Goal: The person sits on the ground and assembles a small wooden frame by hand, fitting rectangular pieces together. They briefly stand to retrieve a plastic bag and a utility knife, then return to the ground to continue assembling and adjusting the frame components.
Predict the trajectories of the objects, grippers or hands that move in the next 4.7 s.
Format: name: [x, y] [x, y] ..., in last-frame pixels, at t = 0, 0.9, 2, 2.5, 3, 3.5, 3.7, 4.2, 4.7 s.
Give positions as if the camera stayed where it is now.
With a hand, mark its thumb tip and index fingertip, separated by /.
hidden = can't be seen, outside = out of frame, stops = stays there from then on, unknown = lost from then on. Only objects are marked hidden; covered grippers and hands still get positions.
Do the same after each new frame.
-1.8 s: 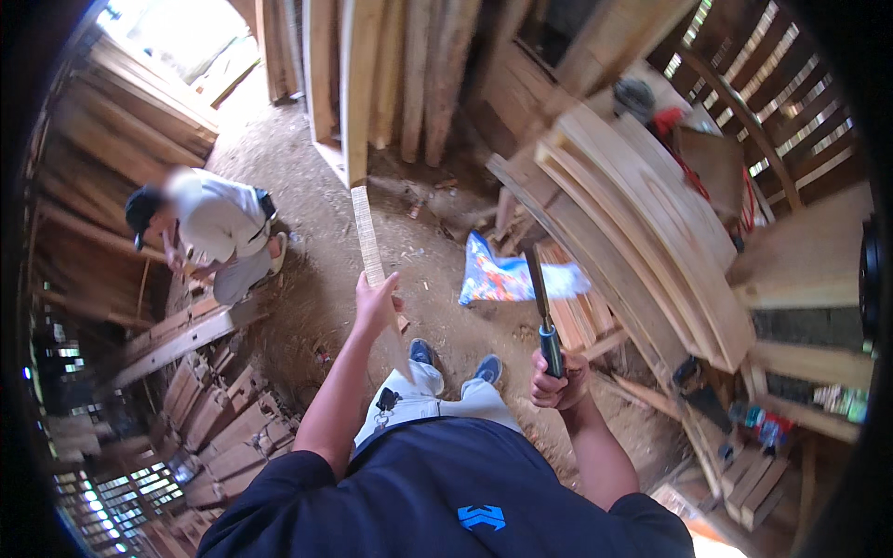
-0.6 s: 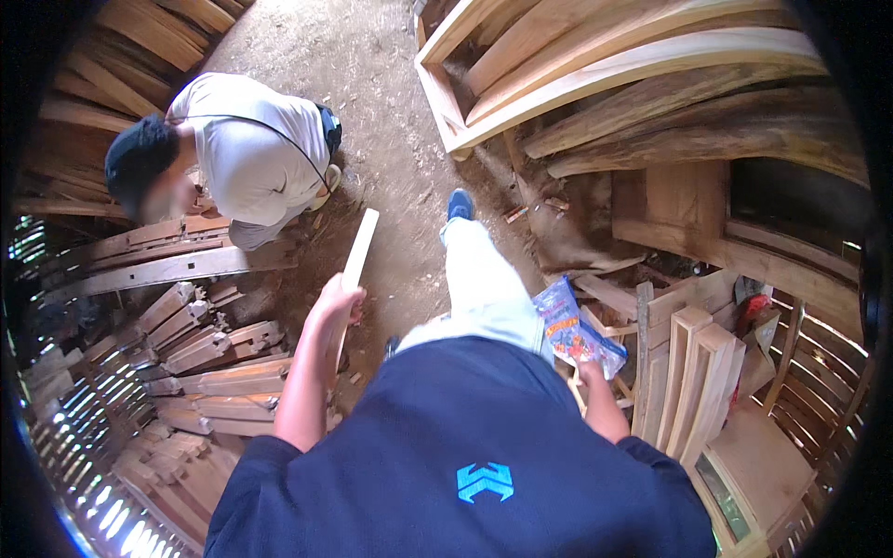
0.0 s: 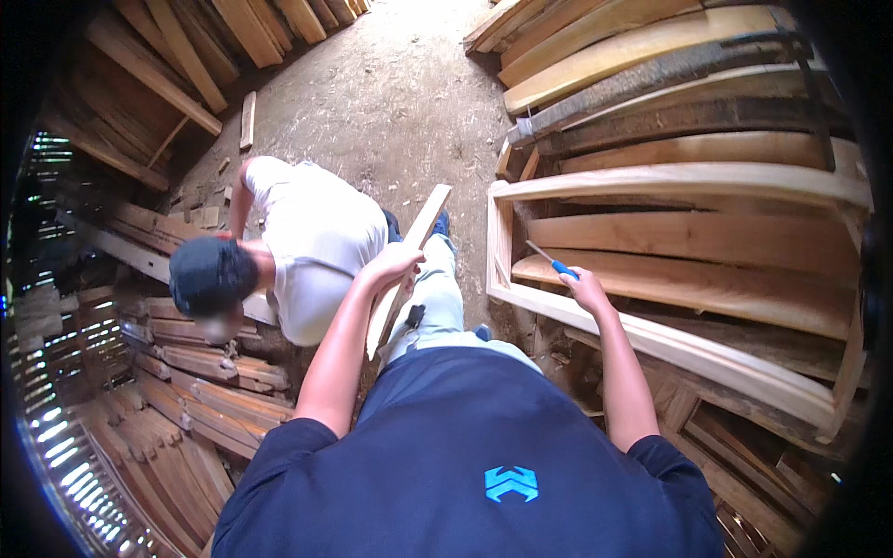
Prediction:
narrow pointed wooden strip: [406, 265] [344, 80] outside [324, 2] [267, 29] [224, 83] [215, 119] [243, 167] [264, 163]
blue-handled chisel: [555, 264] [550, 87] hidden outside [238, 28] [208, 97] [205, 129] [241, 175] [266, 167]
left hand: [421, 257]/[419, 262] [352, 64]/[354, 76] outside outside [241, 28]/[266, 26] [209, 88]/[218, 87] [204, 123]/[215, 118] [239, 169]/[244, 163] [260, 161]/[266, 158]
right hand: [562, 278]/[566, 275] [546, 83]/[554, 87] outside outside [253, 17]/[257, 22] [198, 74]/[201, 84] [197, 94]/[196, 100] [210, 160]/[211, 161] [220, 218]/[219, 232]

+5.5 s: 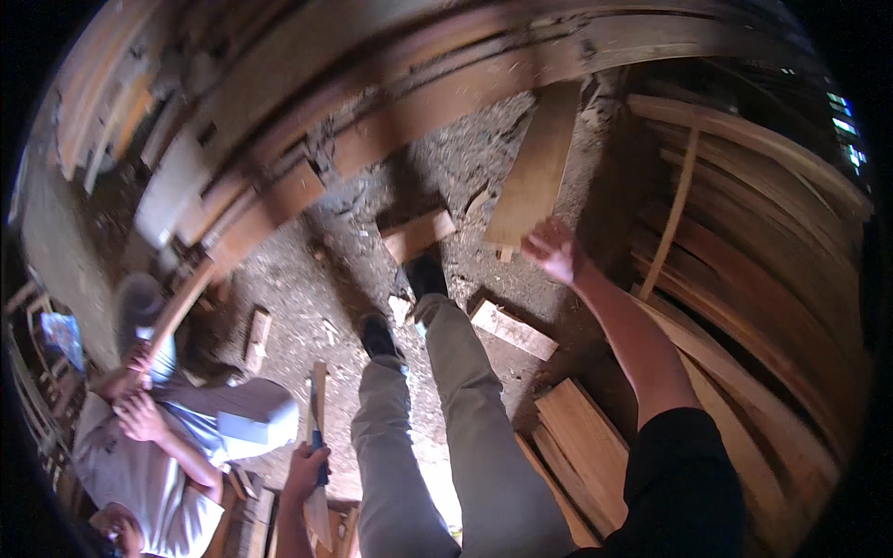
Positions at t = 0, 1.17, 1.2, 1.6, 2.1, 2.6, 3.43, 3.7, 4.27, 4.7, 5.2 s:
narrow pointed wooden strip: [317, 449] [410, 530] [418, 532] outside outside outside outside outside outside outside outside
blue-handled chisel: [317, 437] [458, 514] [461, 518] outside outside outside outside outside outside outside outside
wide tapered wooden plank: [534, 167] outside outside outside outside outside outside outside outside outside outside
left hand: [329, 452]/[326, 456] [461, 517]/[438, 515] [464, 521]/[441, 519] outside outside outside outside outside outside outside outside
right hand: [535, 247]/[531, 244] outside outside outside outside outside outside outside outside outside outside

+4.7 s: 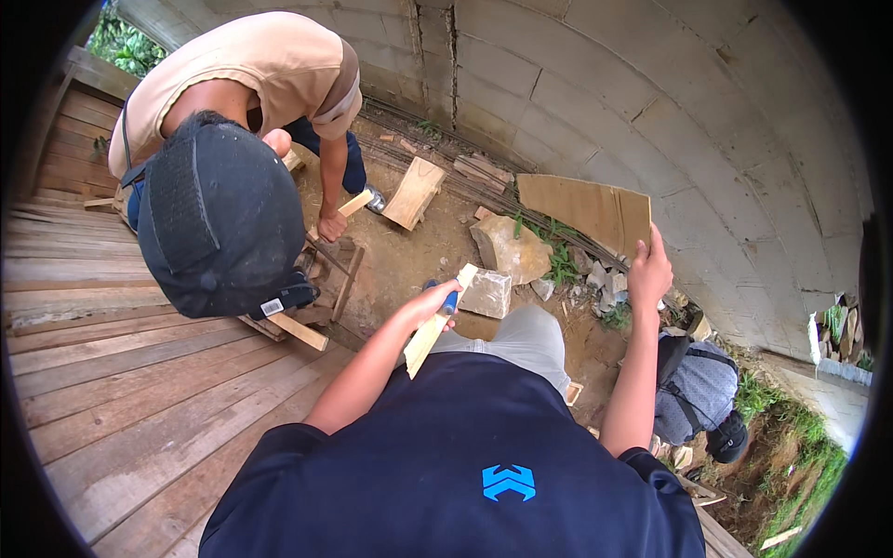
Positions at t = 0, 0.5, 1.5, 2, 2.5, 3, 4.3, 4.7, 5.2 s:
narrow pointed wooden strip: [437, 321] [429, 258] [405, 132] [394, 89] [373, 73] [350, 30] [255, 102] [251, 107] [223, 108]
blue-handled chisel: [452, 297] [434, 232] [400, 111] [388, 71] [369, 61] [341, 24] [246, 101] [243, 106] [217, 109]
wide tapered wooden plank: [586, 211] [584, 92] outside outside outside [293, 26] [285, 30] [268, 35] [225, 53]
left hand: [462, 285]/[460, 294] [446, 219]/[445, 235] [403, 97]/[412, 113] [389, 60]/[401, 75] [366, 50]/[380, 62] [341, 16]/[356, 26] [241, 94]/[253, 101] [239, 101]/[250, 106] [215, 105]/[223, 108]
right hand: [643, 245]/[652, 223] [661, 105]/[650, 79] outside outside outside [306, 6]/[298, 5] [302, 12]/[292, 12] [270, 20]/[261, 21] [245, 19]/[243, 16]

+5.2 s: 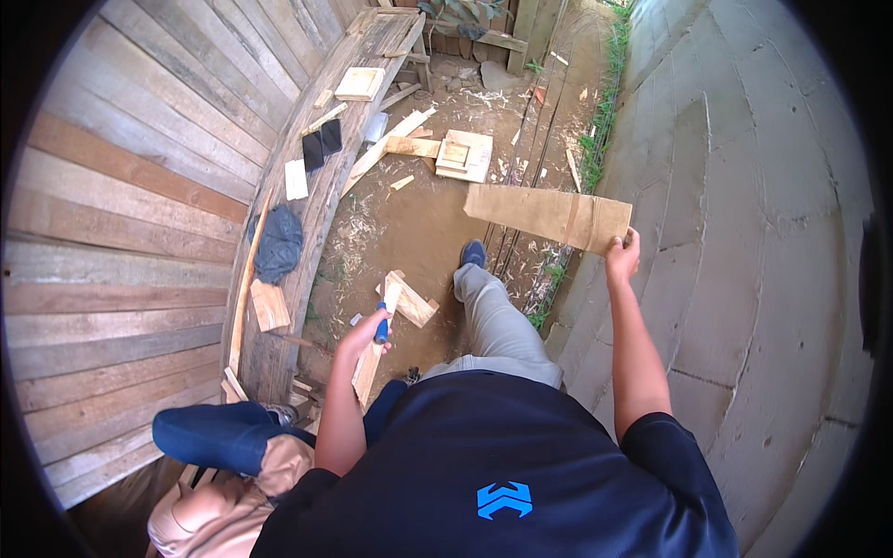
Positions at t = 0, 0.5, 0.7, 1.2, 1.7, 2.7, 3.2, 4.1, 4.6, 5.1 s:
narrow pointed wooden strip: [377, 339] [388, 233] [386, 191] [406, 152] [421, 132] [422, 128] [413, 133] [419, 128] [426, 137] [421, 136]
blue-handled chisel: [382, 318] [398, 209] [398, 169] [415, 140] [433, 120] [439, 117] [433, 124] [436, 120] [445, 129] [442, 126]
wide tapered wooden plank: [547, 216] [480, 180] [464, 171] [446, 171] [435, 162] [437, 152] [434, 151] [425, 182] [430, 196] [438, 184]
left hand: [388, 312]/[389, 324] [404, 207]/[404, 224] [406, 167]/[402, 185] [422, 137]/[419, 151] [438, 120]/[433, 129] [447, 117]/[441, 121] [441, 120]/[436, 126] [450, 113]/[446, 118] [452, 130]/[444, 134] [447, 129]/[441, 132]
right hand: [617, 239]/[626, 229] [549, 200]/[555, 195] [536, 190]/[541, 185] [507, 190]/[512, 186] [479, 172]/[481, 169] [475, 163]/[478, 159] [478, 154]/[481, 148] [471, 188]/[473, 185] [475, 200]/[476, 197] [488, 180]/[487, 174]

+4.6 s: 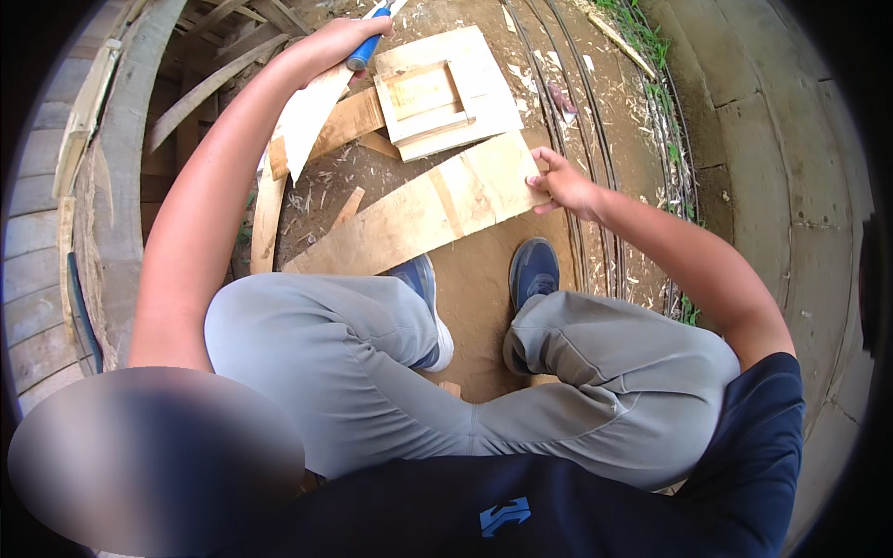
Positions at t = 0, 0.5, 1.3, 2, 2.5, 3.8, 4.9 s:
narrow pointed wooden strip: [329, 86] [316, 92] [314, 82] [317, 83] [312, 86] [446, 140] [440, 208]
blue-handled chisel: [371, 36] [357, 36] [341, 24] [349, 30] [346, 35] [491, 122] [565, 181]
wide tapered wooden plank: [421, 212] [425, 178] [489, 98] [555, 131] [559, 145] [554, 208] [554, 208]
left hand: [393, 27]/[375, 52] [377, 35]/[362, 55] [361, 23]/[346, 47] [364, 32]/[350, 52] [359, 33]/[341, 63] [480, 102]/[469, 119] [427, 149]/[420, 124]
right hand: [531, 176]/[525, 165] [544, 119]/[532, 104] outside outside [680, 0]/[672, 6] [480, 123]/[471, 133] [584, 219]/[592, 217]

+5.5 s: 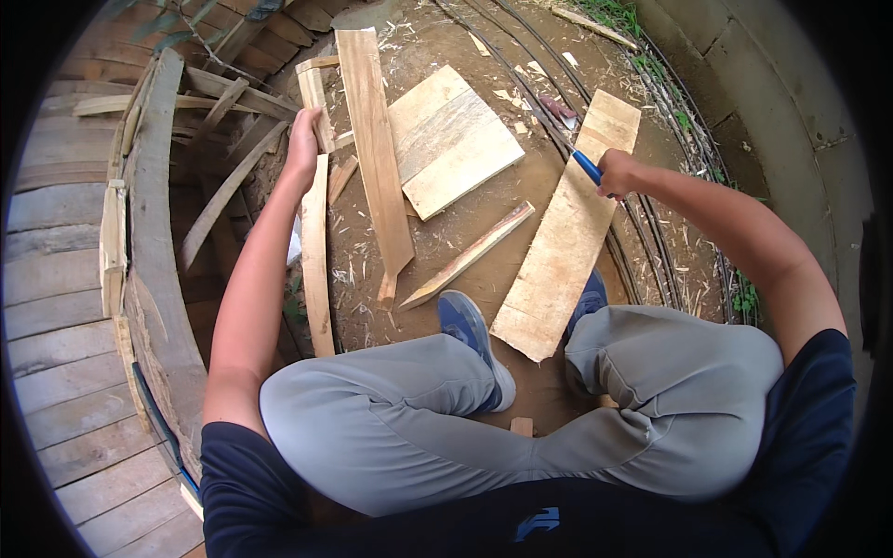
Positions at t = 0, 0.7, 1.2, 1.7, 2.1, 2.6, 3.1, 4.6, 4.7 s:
narrow pointed wooden strip: [467, 255] [467, 255] [467, 255] [467, 255] [467, 255] [467, 255] [467, 255] [453, 270] [457, 270]
blue-handled chisel: [578, 156] [531, 108] [481, 145] [466, 140] [495, 152] stops
small wooden frame with attached board: [366, 146] [382, 153] [398, 164] [406, 167] [410, 138] [415, 109] [429, 118] [383, 167] [386, 173]
left hand: [316, 105]/[327, 112] [318, 101]/[331, 117] [338, 109]/[349, 130] [345, 108]/[357, 130] [328, 94]/[346, 110] [319, 81]/[334, 95] [332, 81]/[347, 95] [441, 159]/[423, 155] [451, 176]/[434, 169]
right hand: [599, 191]/[602, 185] [561, 156]/[560, 138] [523, 166]/[519, 156] [465, 150]/[469, 125] [439, 159]/[441, 171] [462, 99]/[451, 130] [475, 109]/[462, 138] [505, 239]/[489, 232] [508, 241]/[496, 234]

